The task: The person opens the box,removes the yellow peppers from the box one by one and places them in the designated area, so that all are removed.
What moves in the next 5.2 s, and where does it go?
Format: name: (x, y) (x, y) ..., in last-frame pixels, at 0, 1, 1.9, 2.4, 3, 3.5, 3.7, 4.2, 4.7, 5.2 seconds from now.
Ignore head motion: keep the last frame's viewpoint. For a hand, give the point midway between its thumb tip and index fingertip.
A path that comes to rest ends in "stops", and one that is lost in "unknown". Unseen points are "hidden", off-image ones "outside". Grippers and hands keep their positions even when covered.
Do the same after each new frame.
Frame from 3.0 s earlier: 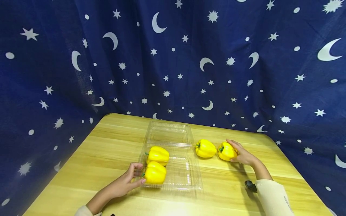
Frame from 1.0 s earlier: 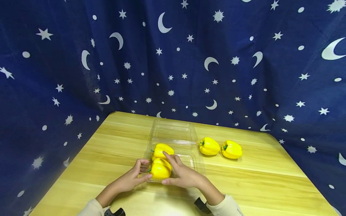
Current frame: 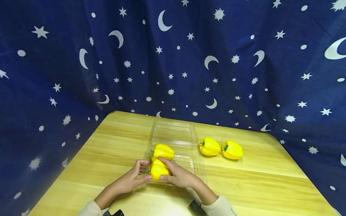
yellow bell pepper: (159, 170) (161, 169) (193, 159) (215, 152) (217, 157) (215, 160) (215, 160) (215, 161) (216, 161) (213, 164)
right hand: (161, 169) (166, 164) (199, 157) (220, 152) (220, 158) (218, 159) (218, 159) (219, 160) (219, 159) (223, 157)

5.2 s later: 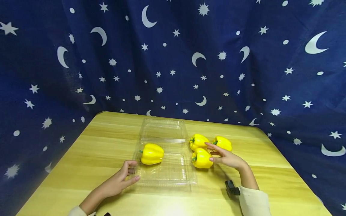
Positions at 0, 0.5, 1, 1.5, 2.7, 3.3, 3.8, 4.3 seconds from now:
yellow bell pepper: (152, 154) (152, 154) (152, 154) (151, 154) (160, 148) (168, 146) (187, 142) (205, 142)
right hand: (212, 153) (189, 137) (160, 147) (155, 156) (166, 148) (174, 145) (193, 143) (213, 143)

